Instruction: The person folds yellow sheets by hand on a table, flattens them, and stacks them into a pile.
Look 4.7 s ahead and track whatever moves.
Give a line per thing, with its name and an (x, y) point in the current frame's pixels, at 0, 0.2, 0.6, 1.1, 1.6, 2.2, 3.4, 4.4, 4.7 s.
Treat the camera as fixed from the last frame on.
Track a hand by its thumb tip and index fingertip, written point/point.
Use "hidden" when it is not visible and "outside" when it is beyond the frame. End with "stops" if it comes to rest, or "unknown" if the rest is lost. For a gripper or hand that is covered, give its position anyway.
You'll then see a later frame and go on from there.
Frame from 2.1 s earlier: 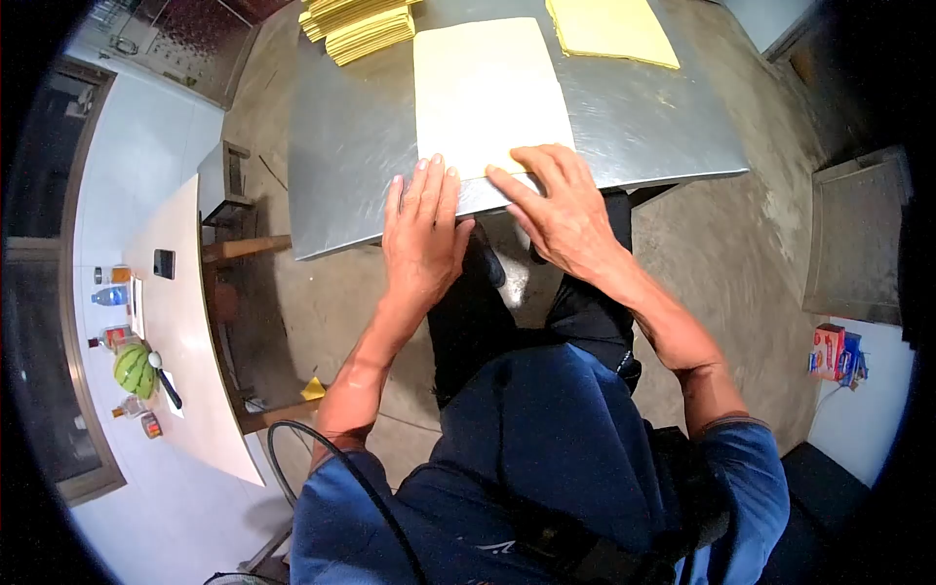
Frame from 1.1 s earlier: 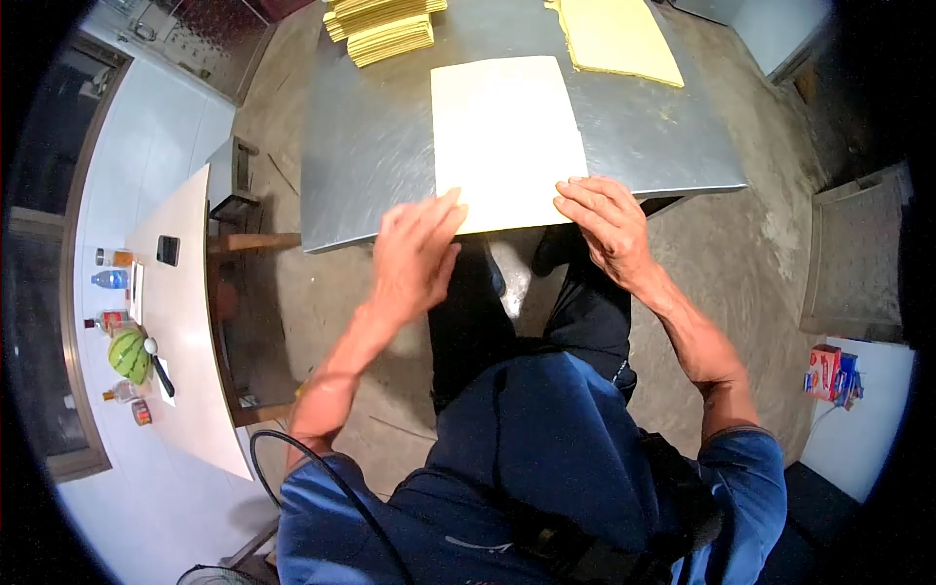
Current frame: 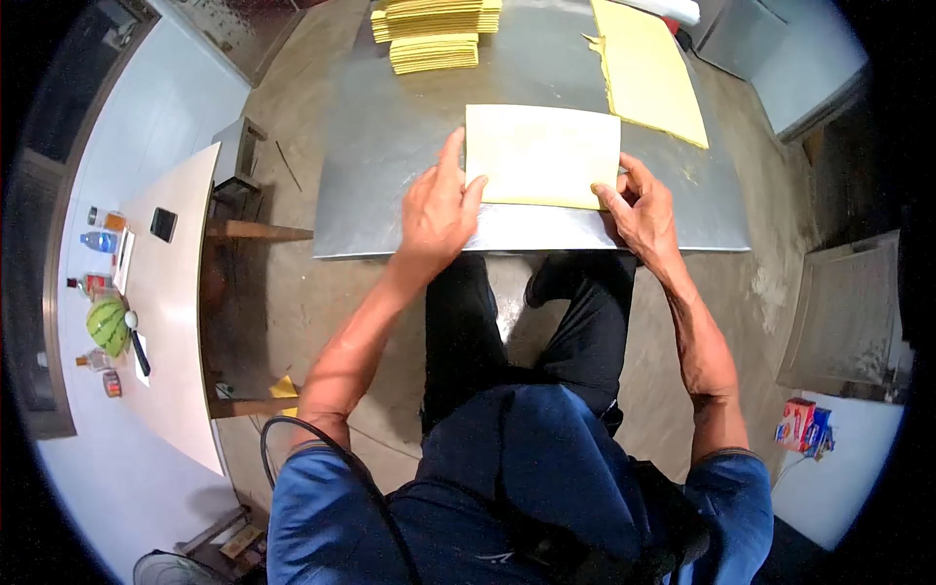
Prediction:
left hand: (480, 185)/(462, 139) (485, 171)/(469, 140) (485, 170)/(467, 149) (478, 189)/(470, 167) (475, 192)/(474, 168) (474, 193)/(475, 169) (564, 251)/(552, 188) (554, 176)/(544, 135) (512, 167)/(488, 113)
right hand: (598, 188)/(608, 159) (595, 180)/(612, 148) (591, 175)/(607, 148) (593, 176)/(610, 148) (587, 175)/(603, 145) (584, 174)/(602, 145) (590, 239)/(592, 200) (552, 164)/(558, 121) (558, 164)/(562, 121)

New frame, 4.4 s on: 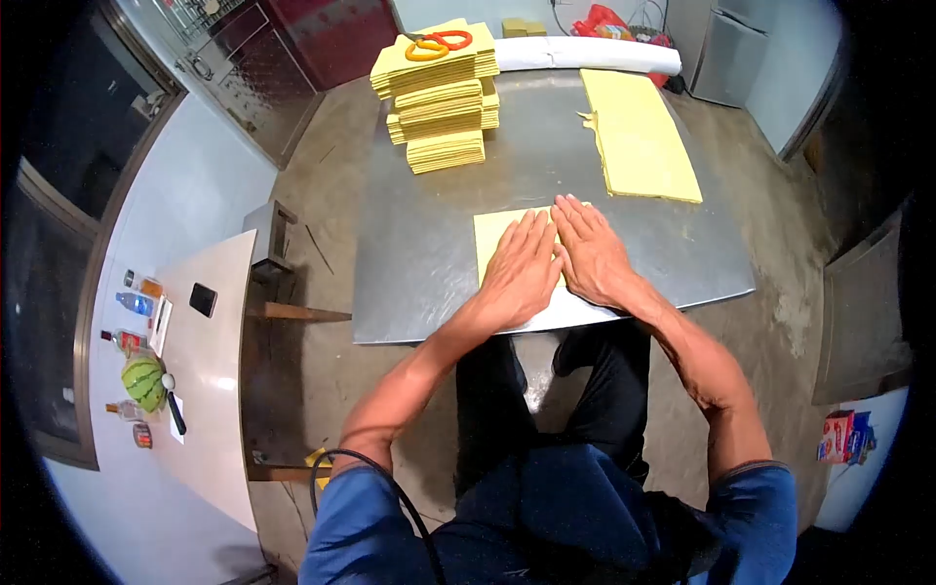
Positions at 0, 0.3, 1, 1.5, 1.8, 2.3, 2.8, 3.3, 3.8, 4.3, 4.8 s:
left hand: (558, 261)/(547, 223) (523, 256)/(497, 208) (502, 256)/(484, 215) (523, 243)/(510, 202) (501, 249)/(492, 207) (524, 244)/(510, 204) (501, 256)/(487, 214) (490, 256)/(485, 214) (543, 251)/(529, 206) (485, 259)/(479, 217) (574, 256)/(561, 208)
right hand: (557, 249)/(559, 208) (562, 248)/(562, 208) (566, 246)/(572, 204) (574, 245)/(574, 205) (516, 261)/(517, 217) (575, 248)/(576, 206) (572, 250)/(573, 206) (545, 249)/(549, 206) (576, 245)/(572, 205) (497, 260)/(497, 216) (575, 244)/(573, 204)

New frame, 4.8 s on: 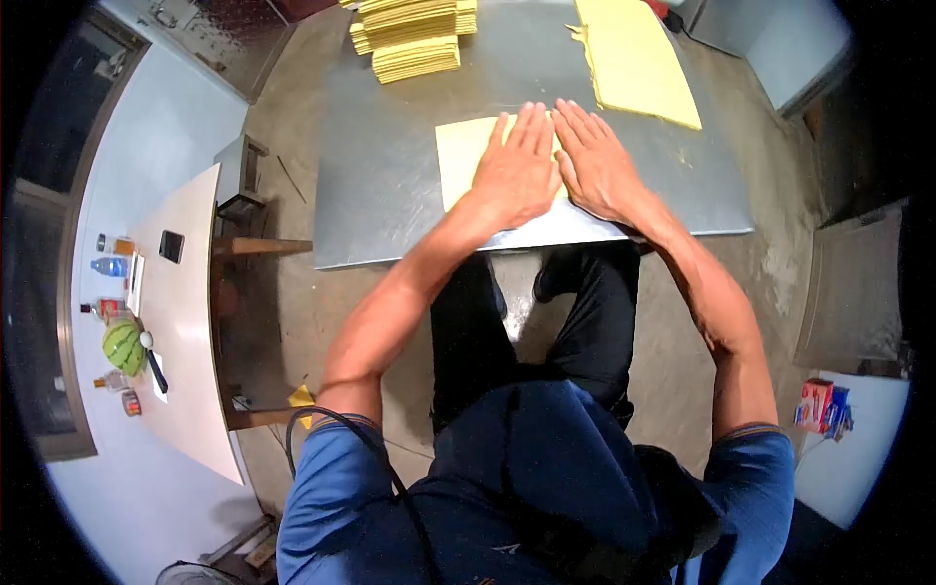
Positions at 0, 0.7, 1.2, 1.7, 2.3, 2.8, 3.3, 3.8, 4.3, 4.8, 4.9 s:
yellow paper sheet: (515, 161) (495, 193) (495, 219) (472, 250) (443, 269) (454, 266) (322, 21) outside outside stops
red and yellow handled scissors: outside outside outside outside outside outside (556, 124) (534, 129) stops
left hand: (558, 168)/(544, 116) (460, 229)/(434, 192) (453, 278)/(478, 262) (436, 296)/(444, 283) (396, 321)/(413, 311) (402, 326)/(413, 313) (277, 100)/(288, 83) outside outside stops
right hand: (559, 156)/(558, 113) (555, 179)/(537, 158) (551, 191)/(533, 171) (511, 85)/(498, 70) outside outside (568, 135)/(575, 114) (559, 148)/(570, 127) stops

